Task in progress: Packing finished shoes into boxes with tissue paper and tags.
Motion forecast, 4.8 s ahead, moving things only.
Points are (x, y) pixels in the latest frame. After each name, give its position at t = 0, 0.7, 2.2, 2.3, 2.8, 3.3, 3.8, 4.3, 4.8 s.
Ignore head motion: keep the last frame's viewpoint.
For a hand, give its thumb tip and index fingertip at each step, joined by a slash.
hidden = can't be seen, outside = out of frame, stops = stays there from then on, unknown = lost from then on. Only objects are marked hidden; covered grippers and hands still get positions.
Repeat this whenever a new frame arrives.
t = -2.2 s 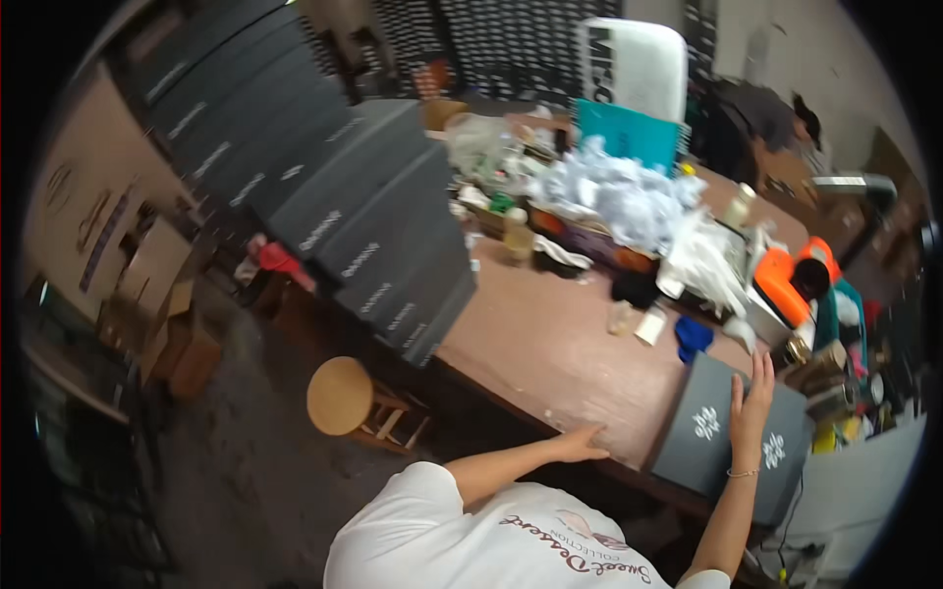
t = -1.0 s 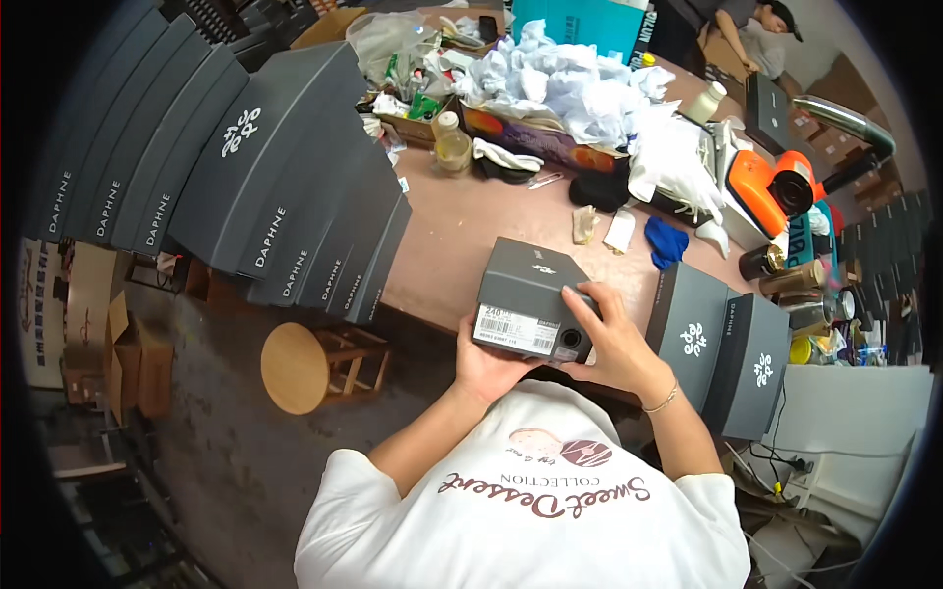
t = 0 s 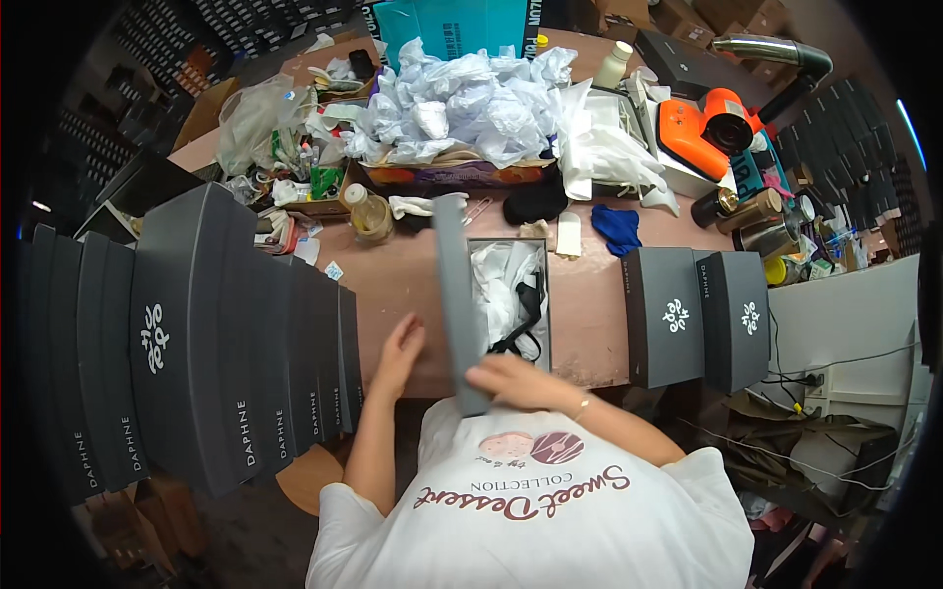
dark grey shoebox lid: (455, 302) (402, 314) stops
black high-heeled sandal: (520, 324) (531, 332) (465, 341) (459, 342) (482, 300) (426, 278) (436, 281) (432, 289) (461, 365)
black oval sponge: (532, 206) (532, 206) (532, 206) (532, 206) (523, 206) (536, 332) (466, 327) (571, 292) (571, 292)
left hand: (419, 329)/(413, 314) (486, 324)/(477, 286) (449, 324)/(468, 317) (428, 320)/(460, 312) (442, 283)/(457, 289) (406, 247)/(420, 252) (427, 258)/(436, 258) (395, 269)/(414, 266) (448, 377)/(451, 371)
right hand: (471, 380)/(479, 379) (555, 341)/(555, 328) (527, 286)/(533, 277) (519, 321)/(524, 305) (539, 209)/(531, 191) (553, 340)/(537, 314) (500, 357)/(472, 335) (540, 299)/(507, 264) (491, 300)/(478, 292)

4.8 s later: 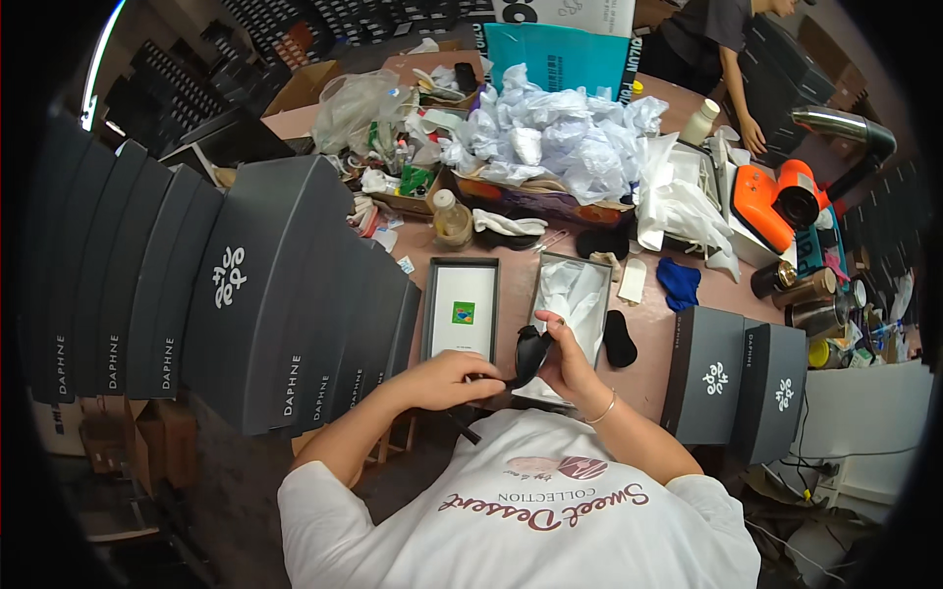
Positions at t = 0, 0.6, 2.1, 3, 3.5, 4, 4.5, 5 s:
black high-heeled sandal: (508, 375) (488, 362) (553, 387) (539, 383) (543, 377) (548, 384) (551, 372) (547, 384)
small beige rubber cleaning block: hidden hidden (622, 356) (581, 384) (569, 353) (572, 368) (563, 390) (595, 368)
left hand: (494, 383)/(498, 380) (433, 339)/(488, 342) (505, 336)/(558, 355) (471, 346)/(532, 347) (462, 347)/(535, 343) (462, 345)/(541, 349) (477, 344)/(548, 347) (467, 352)/(539, 350)
right hand: (549, 324)/(538, 314) (483, 301)/(470, 299) (620, 350)/(616, 330) (573, 389)/(581, 377) (566, 365)/(573, 353) (571, 377)/(578, 366) (583, 396)/(573, 380) (601, 379)/(596, 368)

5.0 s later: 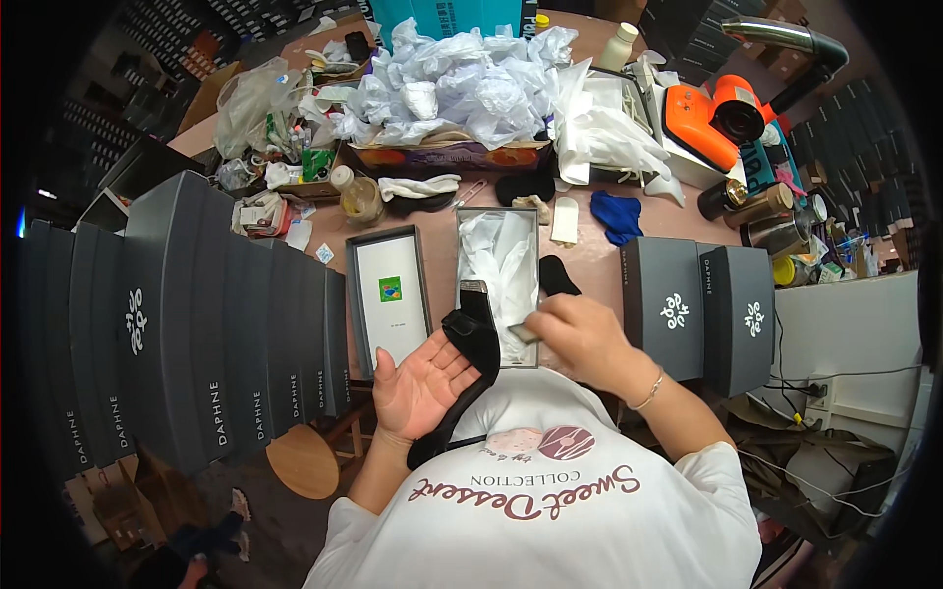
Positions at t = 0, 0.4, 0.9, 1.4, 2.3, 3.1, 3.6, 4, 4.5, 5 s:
black high-heeled sandal: (474, 358) (472, 346) (467, 344) (466, 341) (462, 365) (468, 355) (468, 357) (472, 347) (472, 338) (456, 354)
small beige rubber cleaning block: (525, 331) (495, 360) (481, 373) (476, 374) (539, 288) (535, 319) (515, 355) (497, 348) (482, 363) (607, 269)
left hand: (374, 343)/(462, 320) (378, 352)/(460, 324) (376, 348)/(454, 323) (378, 354)/(453, 323) (400, 337)/(451, 327) (421, 333)/(451, 323) (397, 337)/(453, 322) (402, 349)/(465, 326) (392, 351)/(462, 326) (404, 322)/(444, 316)
right hand: (535, 342)/(526, 331) (519, 354)/(509, 344) (505, 362)/(499, 353) (500, 369)/(488, 362) (539, 287)/(526, 286) (541, 314)/(536, 304) (513, 370)/(517, 356) (528, 349)/(518, 338) (516, 362)/(502, 353) (602, 273)/(608, 271)

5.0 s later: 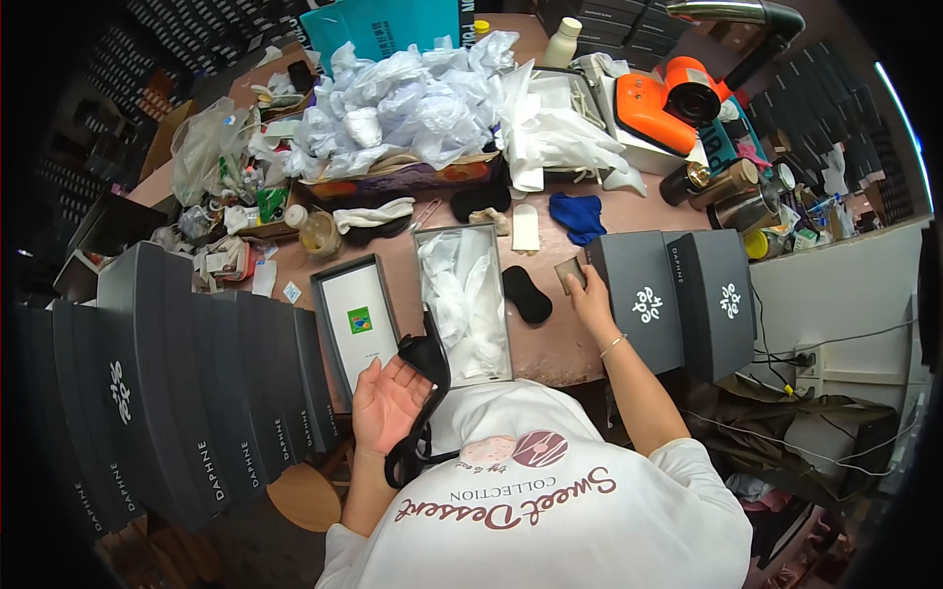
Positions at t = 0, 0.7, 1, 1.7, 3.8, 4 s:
black high-heeled sandal: (427, 383) (428, 384) (433, 358) (441, 375) (437, 370) (426, 392)
black oval sponge: (526, 294) (437, 366) (440, 389) (538, 303) stops
white cleaning cloth: (373, 215) (373, 215) (373, 215) (373, 215) (489, 341) (449, 363)
left hand: (371, 358)/(410, 347) (360, 357)/(416, 338) (360, 358)/(426, 337) (425, 366)/(445, 353) (391, 356)/(427, 342) (415, 363)/(440, 348)
right hand: (567, 277)/(574, 274) (490, 382)/(454, 369) (489, 379)/(460, 370) (456, 295)/(434, 291) (510, 318)/(500, 323) (479, 352)/(472, 355)

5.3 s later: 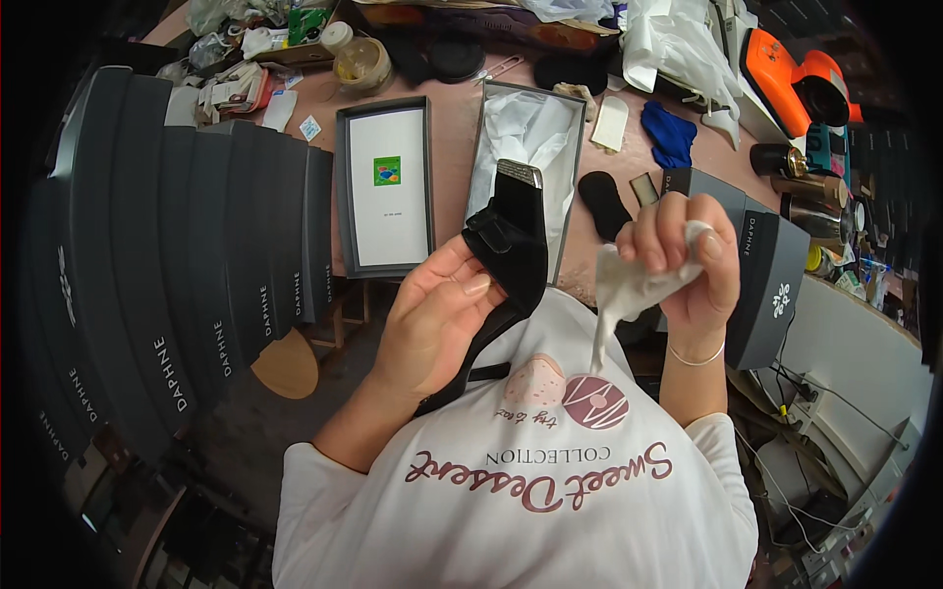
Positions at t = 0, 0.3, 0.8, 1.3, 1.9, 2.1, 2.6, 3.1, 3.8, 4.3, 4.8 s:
black high-heeled sandal: (505, 277) (473, 276) (423, 254) (422, 248) (412, 248) (408, 250) (425, 256) (499, 266) (496, 263) stops
white cleaning cloth: (637, 280) (526, 266) (396, 63) (350, 51) (488, 26) (414, 24) (421, 94) (546, 293) (530, 278) (535, 322) (516, 273)
clear plastic bottle with white cap: (354, 54) (354, 54) (354, 54) (349, 63) (431, 4) (378, 34) (351, 55) stops
left hand: (479, 275)/(509, 228) (412, 271)/(459, 226) (375, 269)/(414, 237) (376, 262)/(417, 235) (356, 266)/(399, 231) (346, 277)/(398, 230) (369, 263)/(403, 225) (438, 254)/(478, 212) (436, 260)/(482, 210) (431, 256)/(481, 212) (427, 268)/(485, 224)
right hand: (713, 242)/(696, 257) (529, 247)/(533, 211) (372, 38)/(372, 29) (350, 43)/(347, 35) outside (397, 11)/outside (408, 61)/(414, 51) (549, 299)/(550, 279) (532, 289)/(530, 274) (533, 327)/(525, 305) (529, 297)/(521, 278)

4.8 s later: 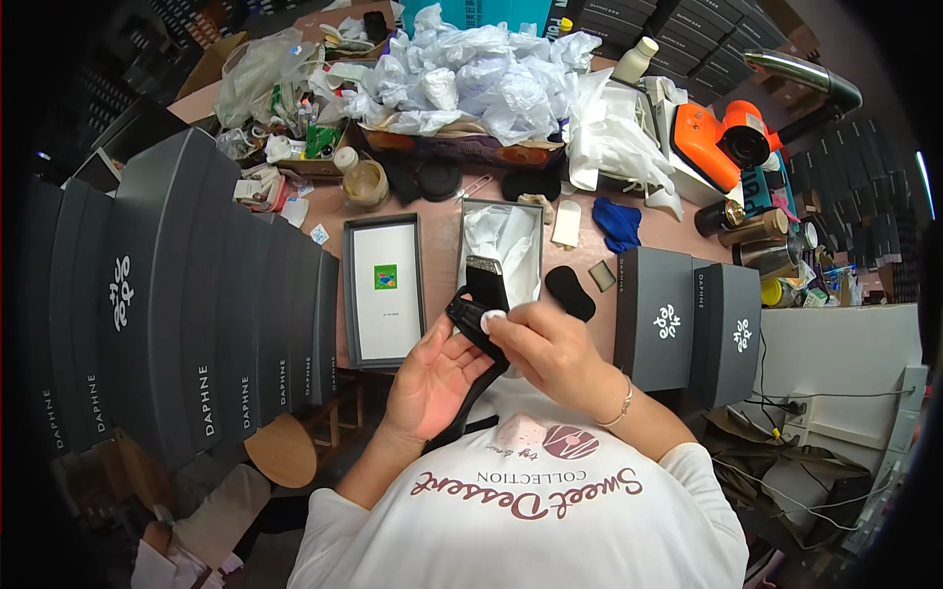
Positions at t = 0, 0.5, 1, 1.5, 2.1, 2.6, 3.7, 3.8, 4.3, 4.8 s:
white cleaning cloth: (495, 321) (507, 349) (536, 345) (511, 328) (503, 337) (509, 356) (494, 323) (506, 338) (495, 331) (519, 355)
left hand: (433, 329)/(472, 302) (416, 322)/(471, 297) (407, 319)/(462, 296) (411, 320)/(465, 298) (407, 323)/(462, 301) stops
right hand: (508, 349)/(500, 331) (513, 372)/(508, 354) (545, 364)/(539, 349) (512, 350)/(510, 330) (516, 366)/(505, 345) (524, 380)/(504, 358) (517, 354)/(498, 332) (528, 366)/(508, 346) (518, 362)/(496, 340) (537, 374)/(516, 356)

